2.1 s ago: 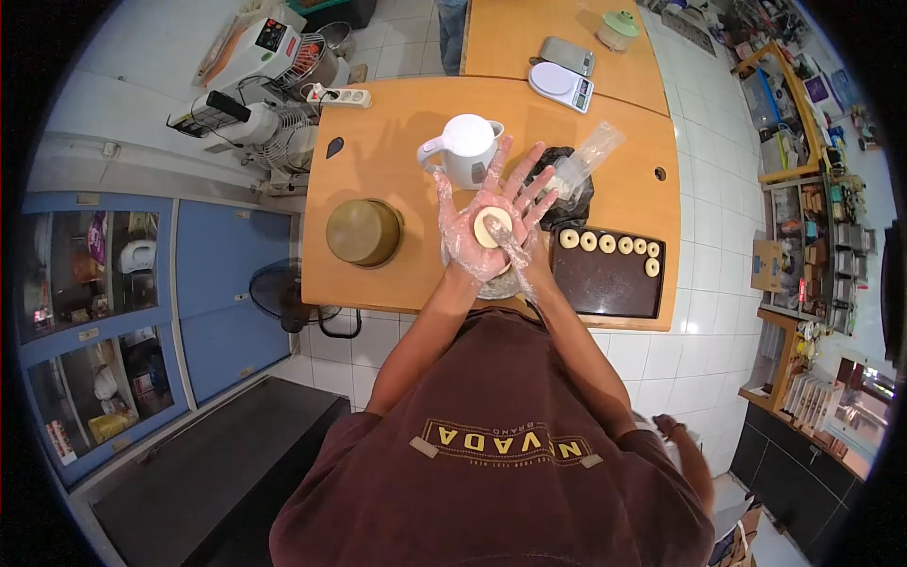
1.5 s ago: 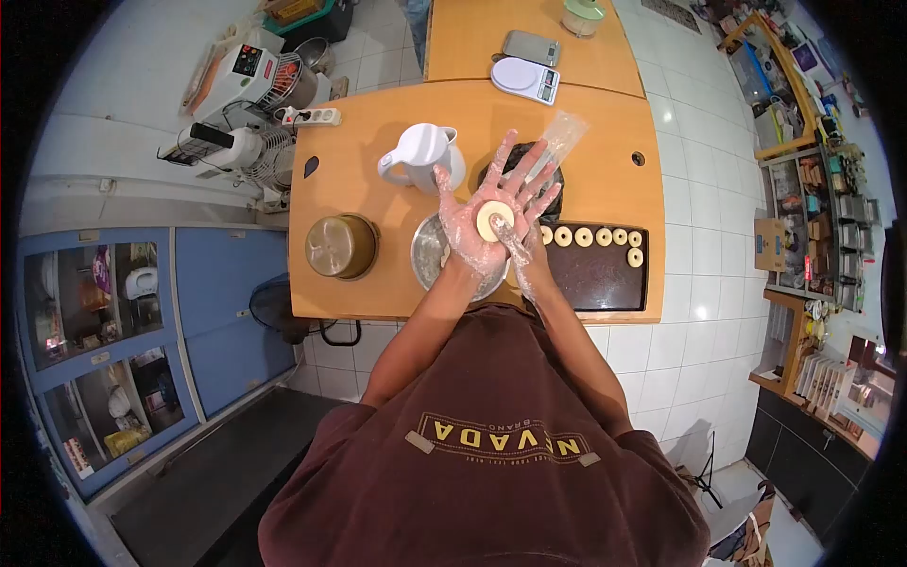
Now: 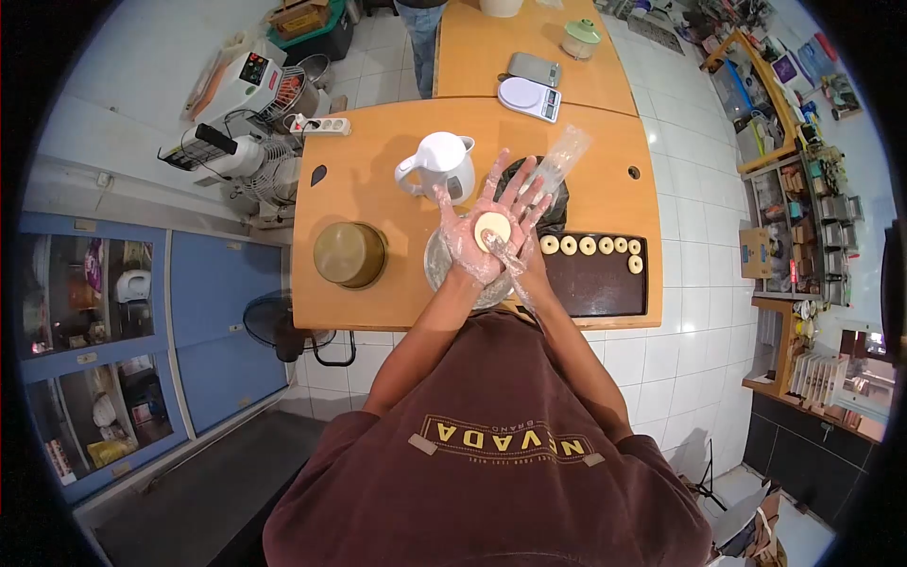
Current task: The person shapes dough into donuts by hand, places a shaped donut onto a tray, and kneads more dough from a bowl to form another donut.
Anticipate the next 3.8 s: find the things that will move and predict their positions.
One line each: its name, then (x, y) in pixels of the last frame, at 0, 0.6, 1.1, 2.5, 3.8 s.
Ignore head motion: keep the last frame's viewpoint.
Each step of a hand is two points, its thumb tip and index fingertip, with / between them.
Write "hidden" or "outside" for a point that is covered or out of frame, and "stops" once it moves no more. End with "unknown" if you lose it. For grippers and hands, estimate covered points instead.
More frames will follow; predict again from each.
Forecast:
right hand: (488, 236)/(505, 200) (489, 231)/(518, 190) (487, 231)/(515, 190) (498, 236)/(507, 213) (496, 243)/(502, 218)

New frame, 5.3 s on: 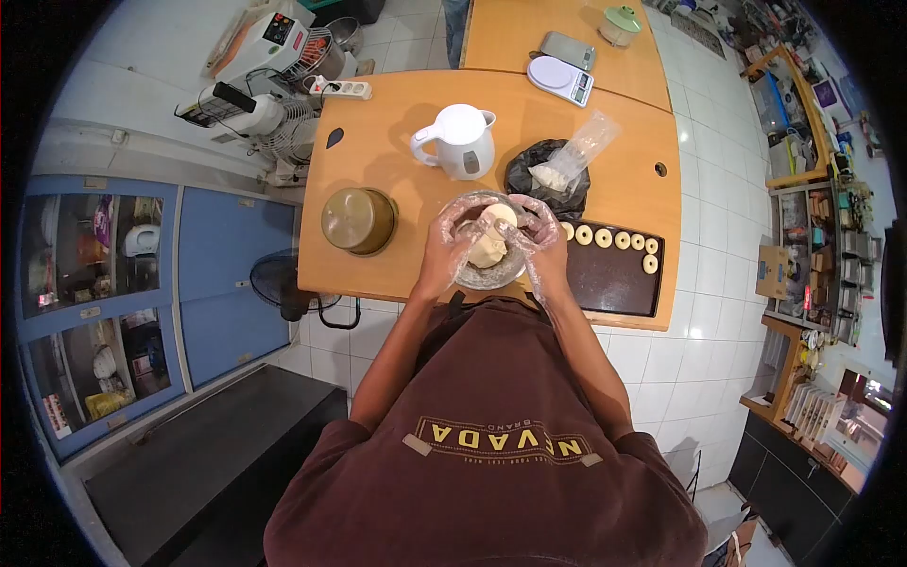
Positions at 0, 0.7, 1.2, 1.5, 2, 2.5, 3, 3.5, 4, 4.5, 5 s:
left hand: (489, 226)/(489, 200) (487, 230)/(491, 205) (492, 230)/(491, 200) (489, 230)/(491, 202) (482, 236)/(482, 212) (488, 246)/(485, 215) (483, 249)/(481, 217) (486, 248)/(485, 216) (482, 247)/(482, 215) (485, 245)/(485, 214) (478, 233)/(477, 207)

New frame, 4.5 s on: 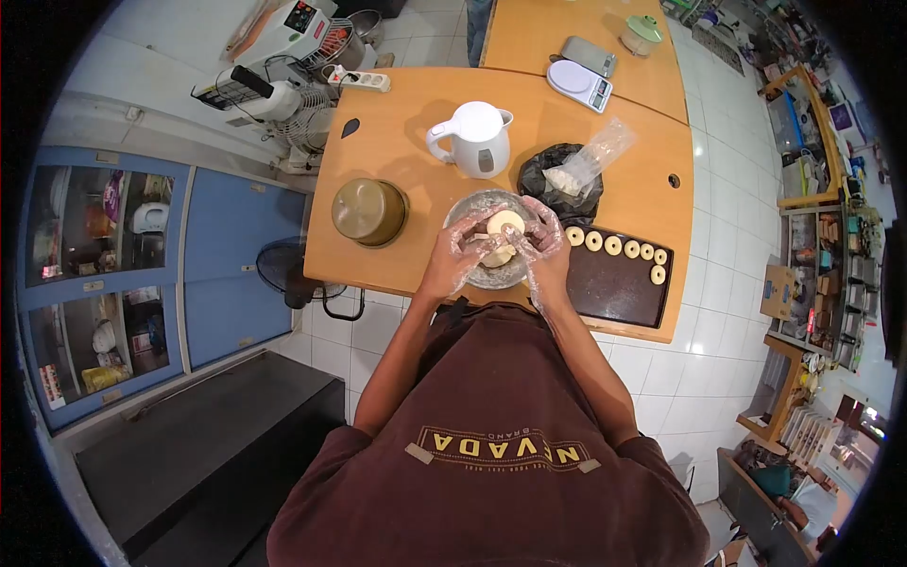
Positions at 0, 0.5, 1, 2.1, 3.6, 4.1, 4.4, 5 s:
round piece of donut dough: (506, 225) (503, 220) (506, 217) (493, 228) (492, 241) (492, 244) (494, 243) (495, 232)
left hand: (495, 244)/(497, 213) (489, 231)/(489, 205) (496, 231)/(497, 204) (485, 246)/(485, 217) (480, 261)/(479, 227) (483, 260)/(485, 229) (486, 260)/(489, 229) (485, 247)/(488, 222)
right hand: (505, 232)/(522, 201) (503, 226)/(521, 191) (504, 223)/(527, 190) (494, 232)/(514, 196) (491, 247)/(507, 215) (493, 250)/(506, 218) (493, 249)/(511, 217) (494, 237)/(508, 204)

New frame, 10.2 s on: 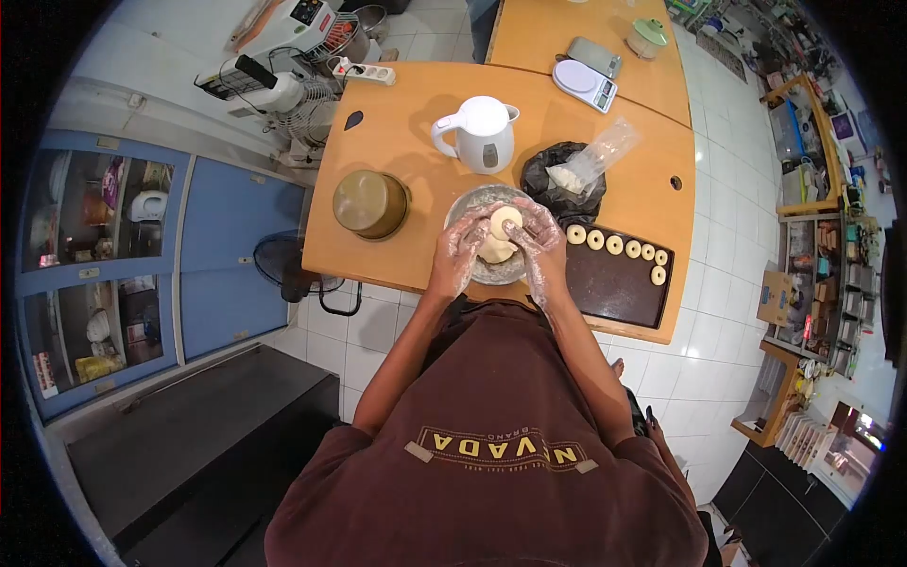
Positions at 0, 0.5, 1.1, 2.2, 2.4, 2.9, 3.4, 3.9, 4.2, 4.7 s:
round piece of donut dough: (506, 223) (496, 220) (498, 224) (500, 214) (498, 222) (493, 230) (499, 221) (505, 216) (519, 208) (511, 211)
left hand: (490, 230)/(494, 208) (446, 209)/(492, 181) (450, 207)/(487, 170) (445, 207)/(486, 170) (445, 201)/(487, 168) (441, 196)/(485, 164) (445, 197)/(489, 164) (473, 202)/(503, 173) (506, 224)/(506, 202) (499, 221)/(500, 199)
right hand: (506, 226)/(513, 202) (496, 224)/(505, 199) (498, 226)/(506, 201) (501, 218)/(510, 193) (498, 225)/(505, 199) (493, 234)/(499, 206) (497, 225)/(507, 195) (506, 218)/(513, 192) (519, 215)/(532, 186) (512, 217)/(529, 181)

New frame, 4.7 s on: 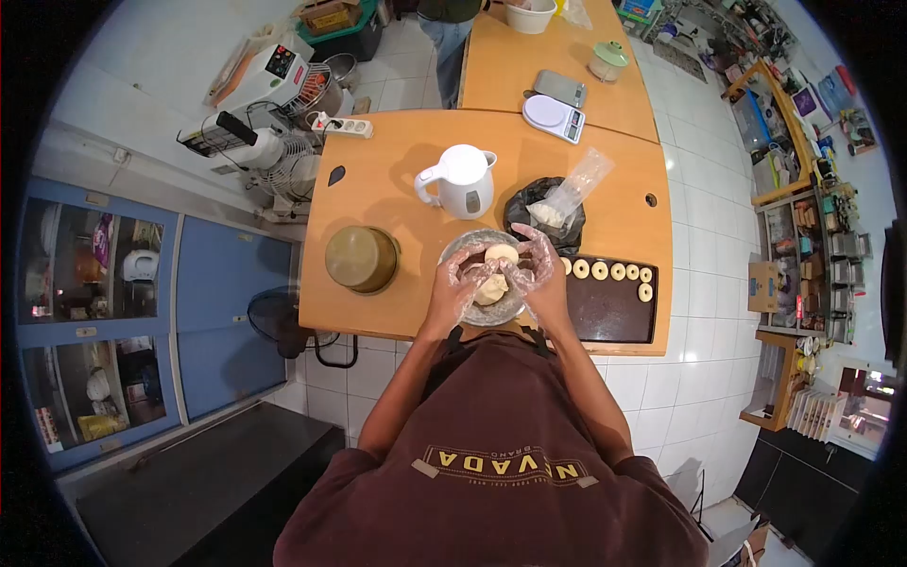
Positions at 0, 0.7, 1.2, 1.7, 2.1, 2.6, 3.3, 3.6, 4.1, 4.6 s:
round piece of donut dough: (502, 258) (462, 272) (519, 276) (581, 286) (601, 293) (597, 297) (598, 289) (594, 288) (583, 295) (585, 292)
left hand: (491, 269)/(489, 248) (455, 280)/(456, 250) (512, 285)/(511, 254) (579, 292)/(575, 261) (598, 300)/(593, 271) (591, 302)/(586, 272) (593, 290)/(587, 260) (597, 296)/(589, 265) (575, 304)/(580, 276) (584, 295)/(583, 272)
right hand: (503, 264)/(515, 228) (459, 277)/(474, 244) (520, 278)/(528, 248) (581, 291)/(586, 265) (603, 295)/(608, 272) (601, 304)/(603, 277) (608, 296)/(608, 267) (599, 290)/(602, 264) (589, 298)/(590, 271) (586, 296)/(595, 264)

